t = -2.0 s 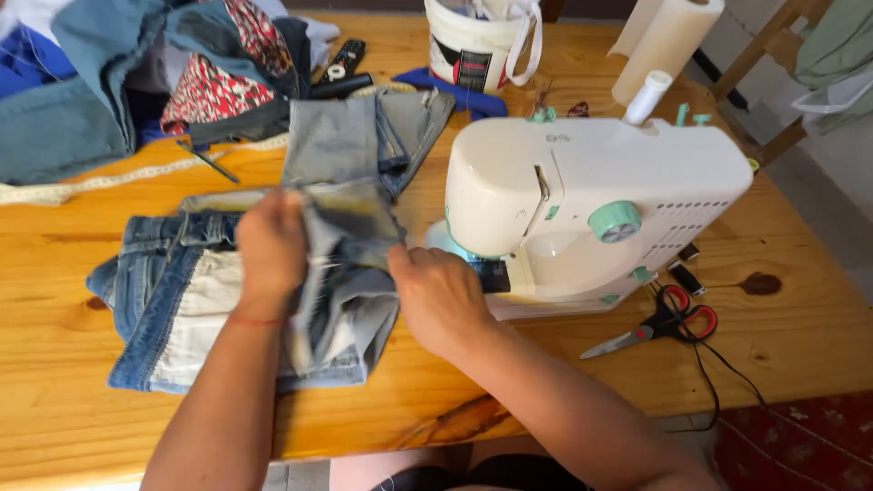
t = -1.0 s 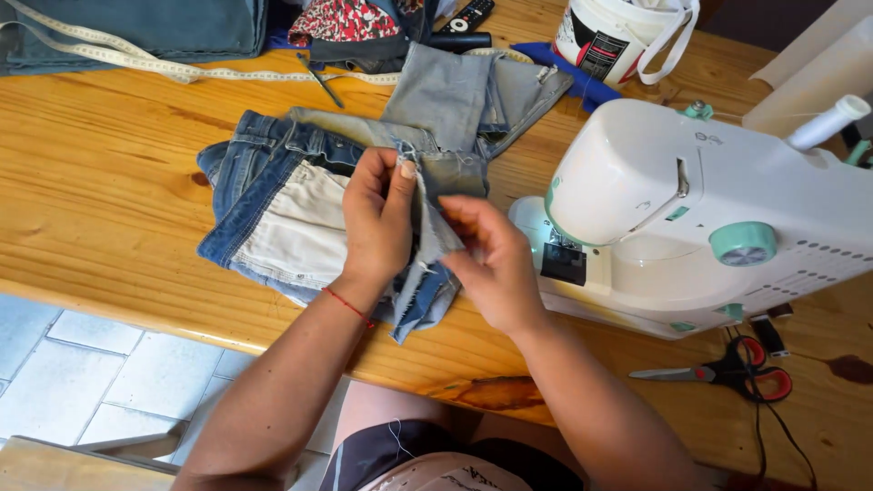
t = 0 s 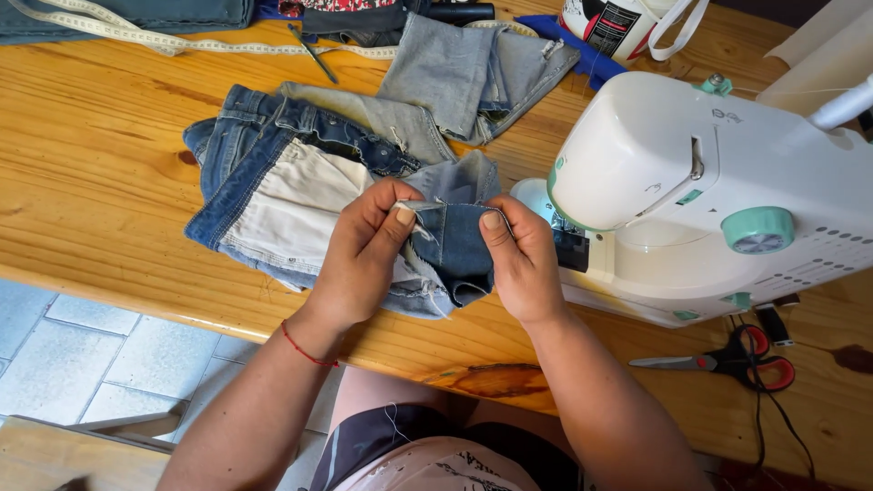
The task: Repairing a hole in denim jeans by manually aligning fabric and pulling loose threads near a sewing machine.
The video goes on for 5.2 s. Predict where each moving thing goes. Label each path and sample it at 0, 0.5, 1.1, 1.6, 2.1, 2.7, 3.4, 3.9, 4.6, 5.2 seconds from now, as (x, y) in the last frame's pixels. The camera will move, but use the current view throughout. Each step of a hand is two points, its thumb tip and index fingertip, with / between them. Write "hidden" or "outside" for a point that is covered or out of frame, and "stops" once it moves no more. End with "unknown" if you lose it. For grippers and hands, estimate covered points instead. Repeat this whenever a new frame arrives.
inside-out blue denim jeans: (344, 191) (342, 195) (347, 193) (365, 201) (382, 193) (340, 214) (357, 181) (340, 195) (332, 195) (330, 193)
left hand: (412, 208)/(428, 218) (436, 280)/(445, 244) (433, 255)/(442, 231) (478, 238)/(514, 237) (392, 143)/(402, 104) (400, 212)/(425, 211) (459, 226)/(484, 183) (523, 279)/(495, 283) (514, 294)/(517, 298) (512, 302)/(509, 305)
right hand: (493, 204)/(476, 233) (501, 205)/(480, 229) (482, 218)/(472, 215) (521, 291)/(517, 291) (582, 279)/(558, 266) (542, 296)/(537, 293) (562, 285)/(558, 257) (536, 294)/(537, 282) (527, 289)/(536, 287) (534, 282)/(530, 297)

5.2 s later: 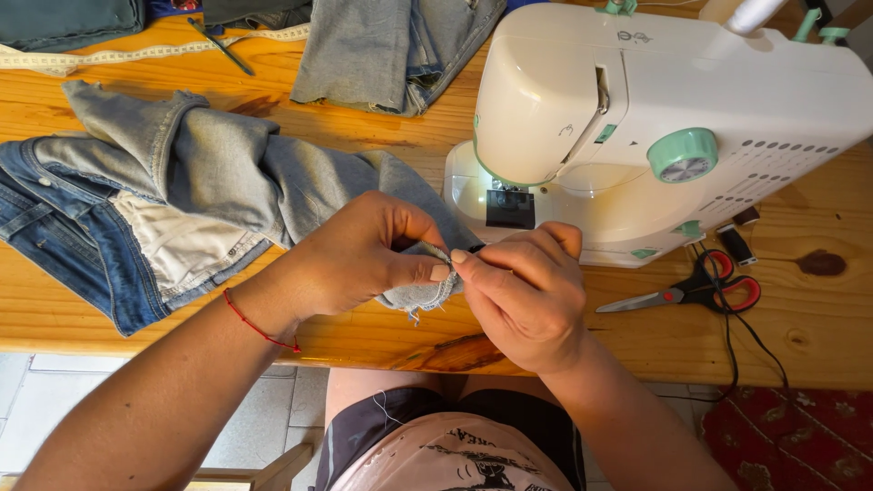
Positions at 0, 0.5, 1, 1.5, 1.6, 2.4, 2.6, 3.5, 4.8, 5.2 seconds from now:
left hand: (450, 272)/(448, 276) (441, 260)/(450, 261) (462, 241)/(407, 271) (446, 265)/(444, 270) (450, 265)/(452, 272) (430, 269)/(454, 232) (450, 270)/(451, 256) (450, 260)/(461, 258) (433, 267)/(448, 262) (429, 265)/(446, 253)
right hand: (462, 248)/(458, 265) (462, 251)/(454, 260) (461, 264)/(457, 266) (492, 272)/(481, 273) (473, 259)/(468, 246) (466, 263)/(467, 258) (463, 265)/(468, 257) (464, 263)/(465, 252) (463, 261)/(458, 277) (460, 260)/(454, 271)

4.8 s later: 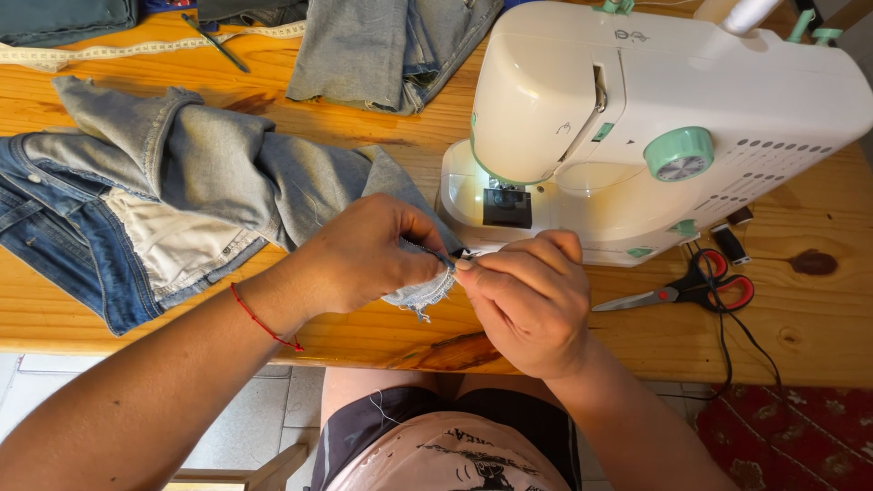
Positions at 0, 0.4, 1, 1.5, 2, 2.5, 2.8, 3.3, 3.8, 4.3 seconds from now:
left hand: (432, 268)/(448, 262) (429, 265)/(445, 254) (450, 273)/(451, 267) (444, 267)/(447, 263) (449, 259)/(442, 265) (450, 254)/(434, 258) (446, 254)/(433, 257) (438, 245)/(427, 250) (447, 249)/(434, 251) (457, 265)/(457, 263)
right hand: (464, 261)/(458, 277) (460, 260)/(454, 271) (467, 266)/(460, 277) (461, 276)/(461, 250) (471, 251)/(462, 262) (473, 250)/(462, 257) (478, 244)/(468, 261) (473, 248)/(460, 240) (473, 250)/(465, 261) (469, 261)/(476, 257)

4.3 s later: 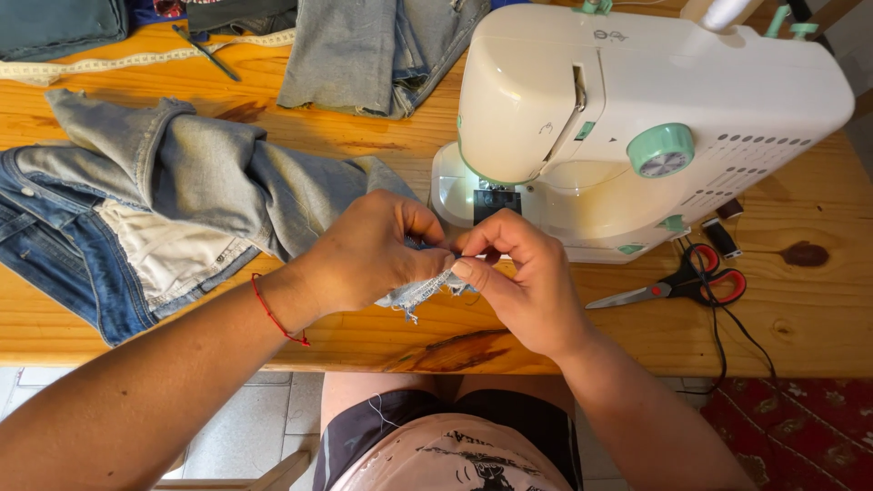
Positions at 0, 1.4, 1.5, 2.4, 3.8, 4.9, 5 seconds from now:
left hand: (446, 265)/(446, 263) (459, 258)/(477, 253) (460, 258)/(475, 252) (443, 262)/(460, 268) (438, 266)/(446, 268) (445, 212)/(447, 214) (451, 203)/(450, 203)
right hand: (457, 261)/(463, 256) (471, 275)/(482, 256) (475, 276)/(487, 256) (477, 283)/(492, 267) (473, 278)/(487, 287) (483, 249)/(463, 241) (485, 238)/(467, 229)

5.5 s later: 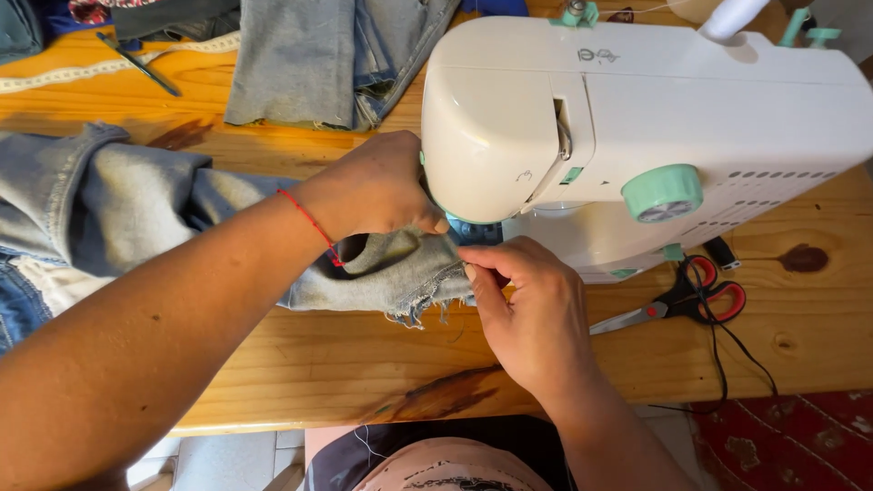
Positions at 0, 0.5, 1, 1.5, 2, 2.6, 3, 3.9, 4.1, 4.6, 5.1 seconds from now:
inside-out blue denim jeans: (170, 235) (183, 228) (186, 234) (183, 238) (182, 237) (184, 241) (183, 244) (188, 235) (192, 233) (197, 229) (211, 213)
left hand: (445, 228)/(431, 195) (450, 215)/(445, 173) (442, 218)/(443, 175) (447, 213)/(447, 184) (454, 207)/(459, 189) (416, 249)/(449, 219) (456, 297)/(436, 228) (426, 358)/(477, 236) (408, 364)/(479, 245) (390, 366)/(483, 255) (394, 324)/(487, 241)
right hand: (479, 265)/(463, 251) (479, 255)/(466, 240) (480, 259)/(465, 243) (480, 259)/(467, 244) (480, 259)/(468, 244) (477, 260)/(468, 243) (479, 261)/(470, 243) (481, 281)/(478, 253) (487, 284)/(482, 257) (523, 271)/(516, 248) (543, 225)/(539, 218)

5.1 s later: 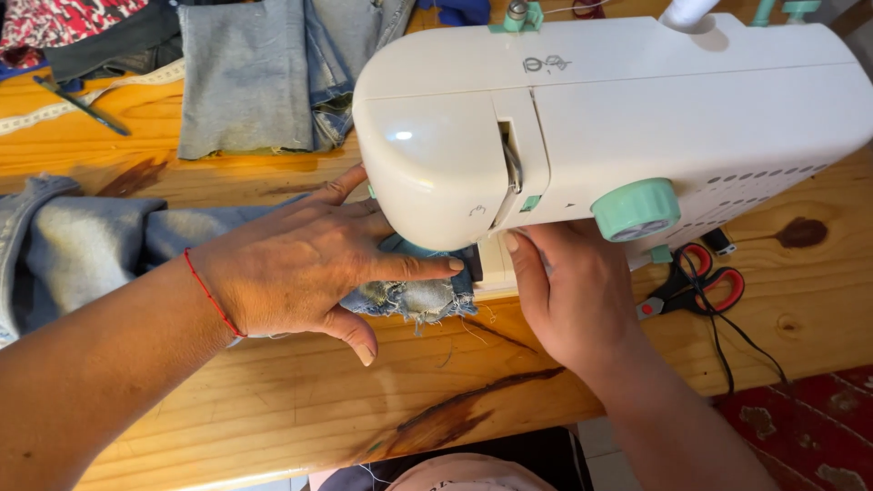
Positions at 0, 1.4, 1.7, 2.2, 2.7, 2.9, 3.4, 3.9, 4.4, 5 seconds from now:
inside-out blue denim jeans: (143, 280) (151, 287) (165, 312) (170, 323) (162, 326) (161, 320) (160, 309) (157, 296) (157, 286) (160, 285)
left hand: (370, 364)/(457, 267) (400, 372)/(456, 263) (466, 334)/(462, 305) (486, 281)/(455, 297) (483, 289)/(468, 303) (483, 285)/(471, 301) (408, 243)/(412, 243) (392, 186)/(397, 199) (399, 192)/(401, 196) (396, 196)/(398, 199)
right hand: (517, 242)/(512, 234) (487, 250)/(483, 250) (482, 257)/(469, 255) (494, 254)/(476, 254) (489, 256)/(472, 260) (496, 260)/(470, 271) (476, 278)/(468, 288) (484, 289)/(478, 285) (474, 298)/(480, 288) (472, 300)/(475, 284)

